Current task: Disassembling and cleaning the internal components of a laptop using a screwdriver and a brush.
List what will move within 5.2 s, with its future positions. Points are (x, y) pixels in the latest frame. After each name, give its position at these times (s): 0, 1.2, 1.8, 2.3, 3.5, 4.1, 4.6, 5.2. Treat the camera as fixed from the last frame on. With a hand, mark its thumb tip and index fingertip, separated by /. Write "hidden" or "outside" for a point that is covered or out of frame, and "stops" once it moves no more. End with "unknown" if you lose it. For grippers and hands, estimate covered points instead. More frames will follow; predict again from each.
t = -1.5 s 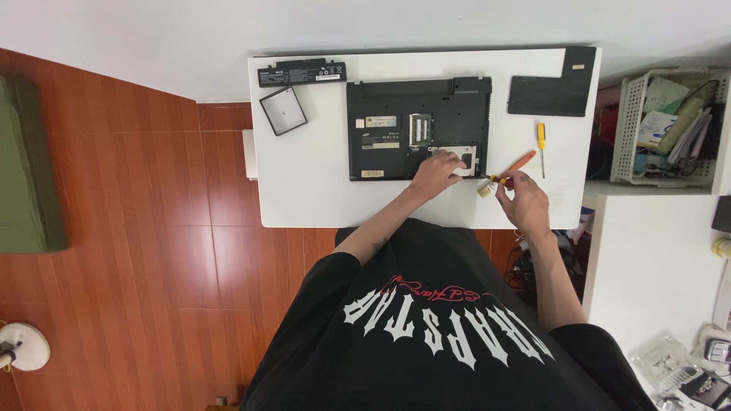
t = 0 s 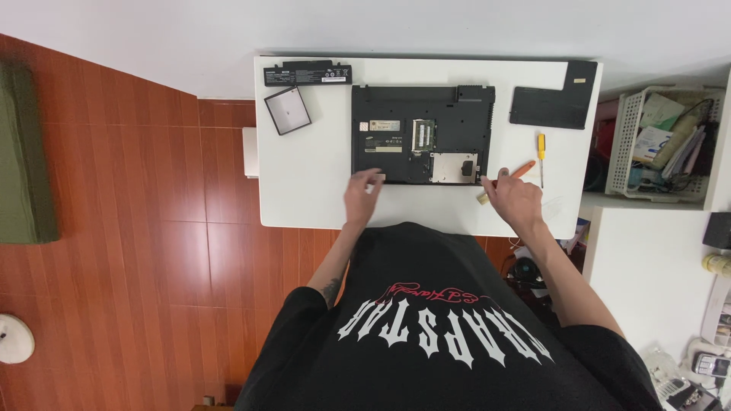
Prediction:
left hand: (383, 179)/(381, 171) (330, 176)/(328, 172) stops

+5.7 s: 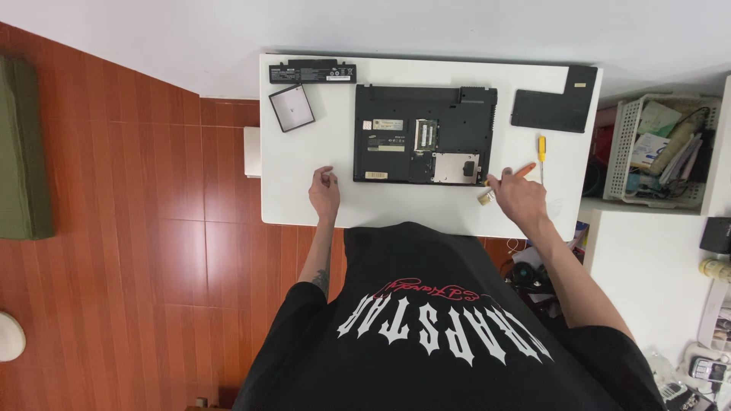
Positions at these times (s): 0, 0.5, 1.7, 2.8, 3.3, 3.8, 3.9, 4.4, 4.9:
red and yellow screwdriver: (489, 183) (489, 182) (542, 179) (551, 164) stops
orange-handled brush: (513, 178) (513, 178) (513, 178) (513, 178) (514, 161) (496, 158) (465, 165) (492, 174) (498, 168)
right hand: (491, 181)/(509, 179) (488, 191)/(497, 181) (539, 181)/(547, 177) (526, 175)/(533, 183) (513, 157)/(511, 161) (491, 156)/(493, 155) (451, 165)/(452, 177) (486, 171)/(487, 178) (494, 167)/(493, 168)

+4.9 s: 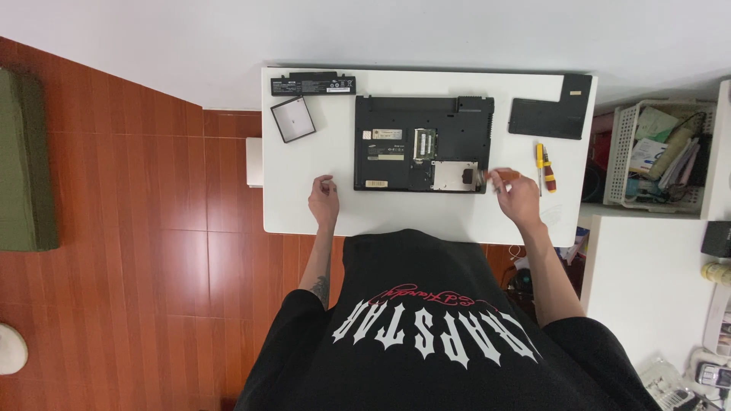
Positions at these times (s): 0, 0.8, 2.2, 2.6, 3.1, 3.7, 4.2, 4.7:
orange-handled brush: (493, 176) (491, 148) (471, 109) (426, 100) (391, 95) (362, 103) (365, 139) (392, 114)
right hand: (491, 174)/(490, 175) (490, 150)/(487, 147) (466, 107)/(465, 120) (423, 95)/(424, 112) (380, 91)/(381, 107) (354, 111)/(354, 115) (361, 144)/(368, 145) (384, 119)/(385, 125)

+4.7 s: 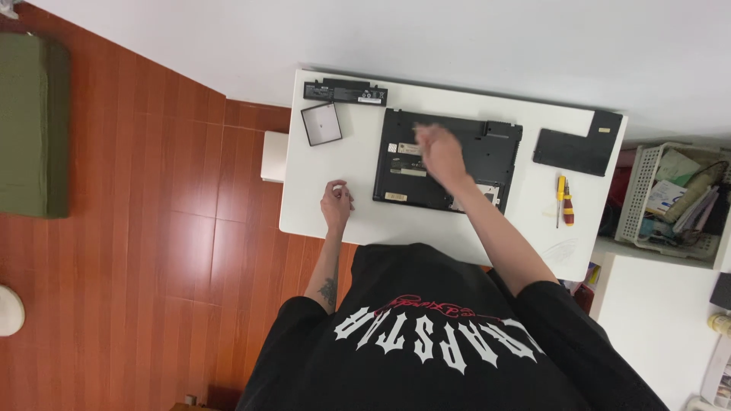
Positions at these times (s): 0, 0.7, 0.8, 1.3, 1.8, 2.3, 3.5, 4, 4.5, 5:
orange-handled brush: (424, 132) (427, 145) (402, 185) (418, 204) (482, 151) (435, 159) (465, 167) (464, 183) (475, 206) (479, 213)
right hand: (415, 136)/(414, 141) (421, 151)/(420, 145) (402, 198)/(398, 194) (418, 210)/(412, 210) (479, 154)/(476, 145) (430, 160)/(422, 155) (452, 172)/(453, 172) (458, 192)/(460, 193) (465, 213)/(474, 222) (477, 225)/(473, 219)

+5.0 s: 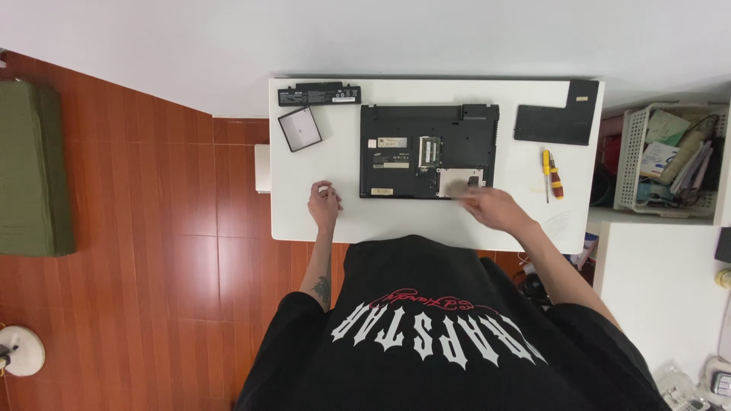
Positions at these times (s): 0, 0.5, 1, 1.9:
orange-handled brush: (465, 195) (494, 176) (494, 199) (495, 173)
right hand: (464, 207)/(460, 202) (489, 183)/(484, 176) (488, 205)/(489, 206) (485, 172)/(486, 186)

